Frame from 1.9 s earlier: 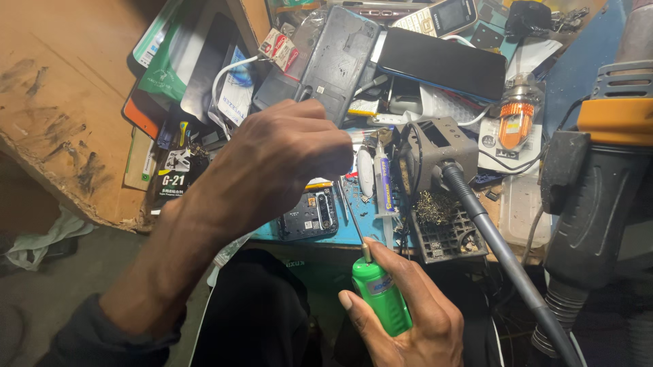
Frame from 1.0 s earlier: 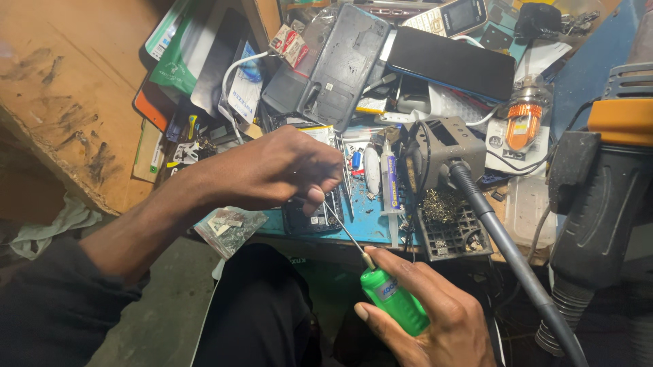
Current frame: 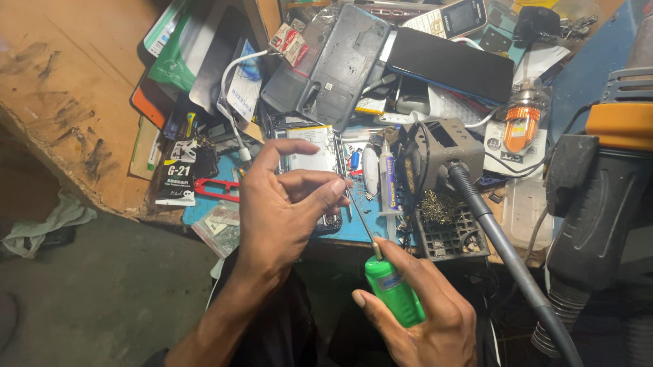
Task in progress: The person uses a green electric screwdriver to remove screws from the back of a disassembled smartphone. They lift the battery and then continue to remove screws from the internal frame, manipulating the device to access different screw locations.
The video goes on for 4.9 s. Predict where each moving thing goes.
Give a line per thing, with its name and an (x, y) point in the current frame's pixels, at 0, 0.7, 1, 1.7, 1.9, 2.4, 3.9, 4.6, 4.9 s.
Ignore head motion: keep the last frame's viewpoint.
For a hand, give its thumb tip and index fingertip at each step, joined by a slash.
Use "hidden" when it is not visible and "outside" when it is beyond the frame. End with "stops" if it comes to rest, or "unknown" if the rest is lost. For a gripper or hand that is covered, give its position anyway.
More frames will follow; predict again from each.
green electric screwdriver: (392, 287) (378, 287) (381, 287) (377, 304) (377, 302) (372, 303) (343, 320) (346, 330) (345, 338)
left hand: (341, 182)/(316, 153) (335, 171)/(300, 129) (337, 176)/(315, 137) (326, 169)/(333, 161) (337, 180)/(356, 185) (339, 183)/(357, 180) (358, 237)/(373, 261) (359, 246)/(376, 269) (354, 254)/(371, 280)
right hand: (360, 295)/(380, 239) (349, 299)/(369, 233) (347, 297)/(371, 237) (366, 318)/(358, 258) (366, 312)/(357, 255) (356, 319)/(361, 259) (364, 213)/(338, 223) (374, 210)/(351, 225) (365, 207)/(347, 219)

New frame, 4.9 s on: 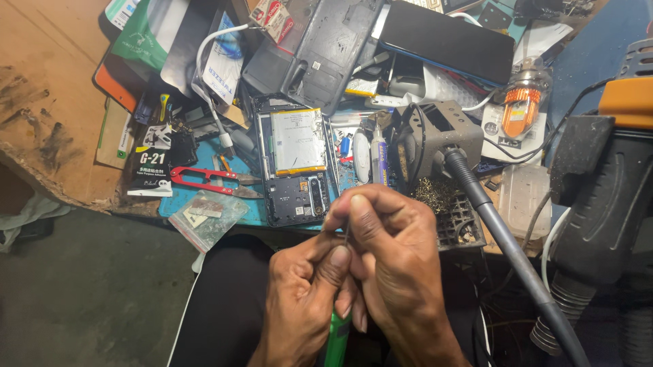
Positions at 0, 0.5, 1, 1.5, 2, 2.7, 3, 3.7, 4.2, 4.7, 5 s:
green electric screwdriver: (337, 336) (337, 338) (342, 347) (314, 351) (171, 178) (212, 115) (95, 50) (167, 174) (340, 263) (354, 259) (348, 261)
left hand: (345, 246)/(364, 273) (335, 250)/(361, 242) (346, 262)/(365, 285) (327, 263)/(342, 292) (297, 227)/(322, 221) (302, 205)/(308, 210) (265, 160)/(275, 155) (312, 167)/(306, 187) (308, 140)/(334, 143) (254, 182)/(230, 159) (313, 161)/(270, 123)
right hand: (357, 196)/(338, 209) (351, 214)/(329, 239) (355, 221)/(339, 243) (345, 209)/(329, 202) (351, 245)/(358, 252) (360, 258)/(363, 261) (413, 245)/(395, 279) (385, 254)/(376, 225) (317, 264)/(337, 204) (334, 249)/(349, 211) (326, 247)/(344, 207)

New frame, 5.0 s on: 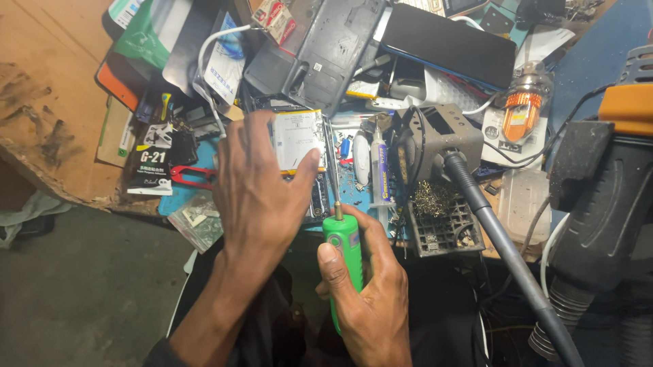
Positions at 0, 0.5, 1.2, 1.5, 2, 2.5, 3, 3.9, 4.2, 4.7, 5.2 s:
green electric screwdriver: (344, 259) (345, 259) (343, 260) (342, 260) (317, 263) (316, 263) (315, 265) (342, 263) (340, 267) (346, 265) (336, 268)
yellow-edged phone battery: (300, 141) (299, 142) (293, 139) (262, 116) (245, 123) (181, 110) (220, 130) (204, 155) stops
disassembled black smartphone: (298, 163) (298, 163) (298, 163) (298, 163) (298, 163) (298, 163) (298, 163) (297, 166) (296, 163) (267, 136) (296, 138)
grey phone back cover: (333, 53) (333, 53) (333, 53) (333, 53) (333, 53) (333, 53) (333, 53) (333, 53) (343, 70) (350, 77) (348, 80)
left hand: (312, 159)/(269, 120) (326, 163)/(266, 113) (312, 160)/(259, 108) (260, 131)/(265, 115) (211, 126)/(233, 117) (179, 120)/(173, 103) (219, 154)/(215, 120) (271, 185)/(260, 166) (279, 179)/(261, 155) (254, 168)/(234, 139) (276, 171)/(260, 138)
right hand: (321, 244)/(341, 205) (325, 247)/(336, 213) (321, 248)/(336, 214) (320, 254)/(340, 212) (295, 257)/(312, 209) (294, 254)/(310, 211) (295, 260)/(311, 212) (324, 252)/(344, 218) (324, 252)/(338, 218) (334, 254)/(347, 216) (327, 264)/(333, 213)

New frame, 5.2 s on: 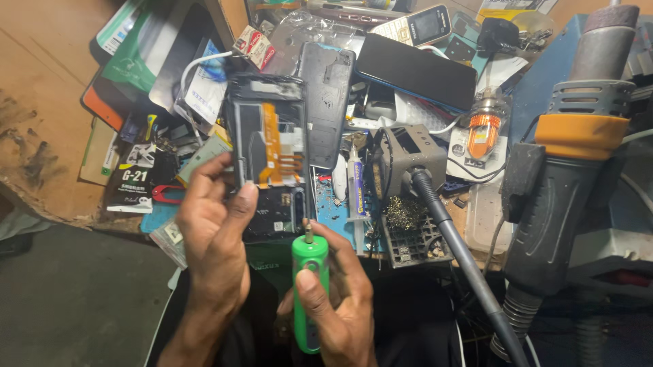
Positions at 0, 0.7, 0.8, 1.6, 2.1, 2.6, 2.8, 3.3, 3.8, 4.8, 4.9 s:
green electric screwdriver: (310, 279) (321, 283) (321, 285) (314, 295) (309, 314) stops
disassembled black smartphone: (269, 158) (260, 107) (264, 110) (229, 120) (228, 117) (224, 117) (224, 117) (227, 119) (228, 117) (254, 127) (256, 127)
left hand: (252, 186)/(237, 154) (195, 116)/(269, 73) (197, 118)/(275, 82) (178, 130)/(234, 82) (176, 129)/(236, 82) (171, 129)/(234, 79) (173, 130)/(236, 79) (175, 132)/(236, 83) (175, 130)/(239, 81) (205, 135)/(266, 95) (206, 134)/(270, 94)
right hand: (301, 275)/(309, 226) (333, 267)/(320, 224) (346, 266)/(319, 222) (310, 287)/(301, 249) (298, 308)/(297, 272) (291, 310)/(290, 277) (291, 310)/(290, 275) (292, 312)/(291, 278) (290, 313)/(290, 281) (294, 310)/(296, 276) (295, 309)/(296, 272)

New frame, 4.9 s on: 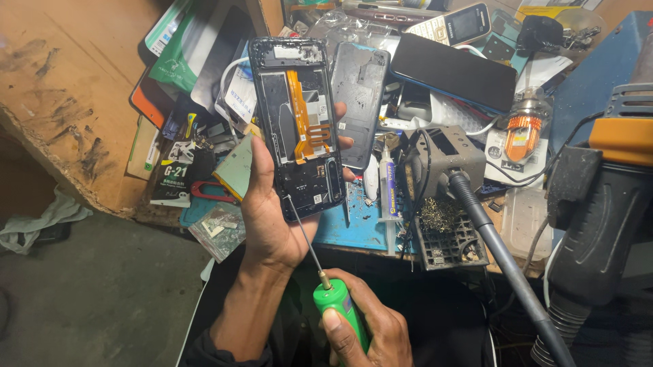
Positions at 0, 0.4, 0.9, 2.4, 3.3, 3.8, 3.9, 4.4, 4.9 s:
green electric screwdriver: (339, 315) (340, 313) (340, 312) (340, 312) (341, 312) (348, 307) (348, 307) (355, 306) (363, 302)
disassembled black smartphone: (297, 129) (305, 134) (319, 142) (308, 139) (296, 134) (280, 138) (281, 148) (281, 157) (277, 156)
left hand: (249, 136)/(307, 97) (256, 140)/(315, 104) (267, 145)/(336, 117) (258, 143)/(321, 107) (255, 145)/(312, 104) (299, 175)/(267, 94) (297, 185)/(264, 95) (297, 174)/(258, 109) (286, 173)/(247, 109)
right hand: (327, 308)/(326, 272) (330, 309)/(327, 271) (330, 308)/(329, 269) (328, 308)/(328, 269) (334, 308)/(328, 266) (344, 301)/(338, 260) (344, 297)/(339, 258) (349, 292)/(349, 256) (359, 287)/(359, 251)

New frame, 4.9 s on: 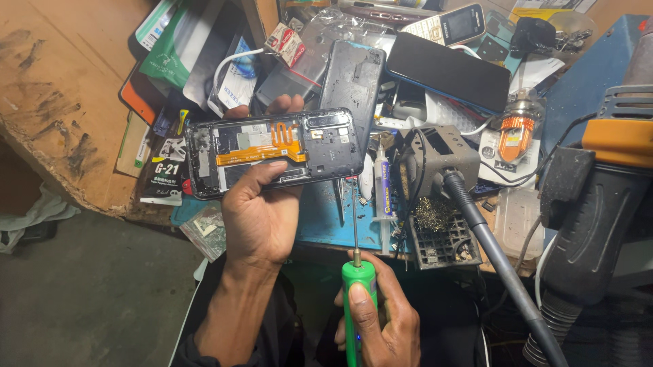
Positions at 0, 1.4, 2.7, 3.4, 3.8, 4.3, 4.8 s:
green electric screwdriver: (359, 301) (355, 304) (357, 304) (365, 305) (346, 312) (349, 308) (348, 303)
disassembled black smartphone: (274, 152) (278, 152) (273, 152) (301, 194) (318, 213) (333, 224) (343, 209)
left hand: (284, 169)/(244, 103) (280, 162)/(244, 109) (275, 157)/(244, 105) (289, 152)/(224, 104) (311, 174)/(325, 171) (346, 179)/(356, 186) (342, 161)/(348, 169)
right hand: (356, 286)/(355, 250) (350, 290)/(350, 253) (353, 291)/(351, 254) (365, 308)/(373, 255) (353, 310)/(349, 266) (351, 297)/(351, 259) (346, 296)/(349, 262)

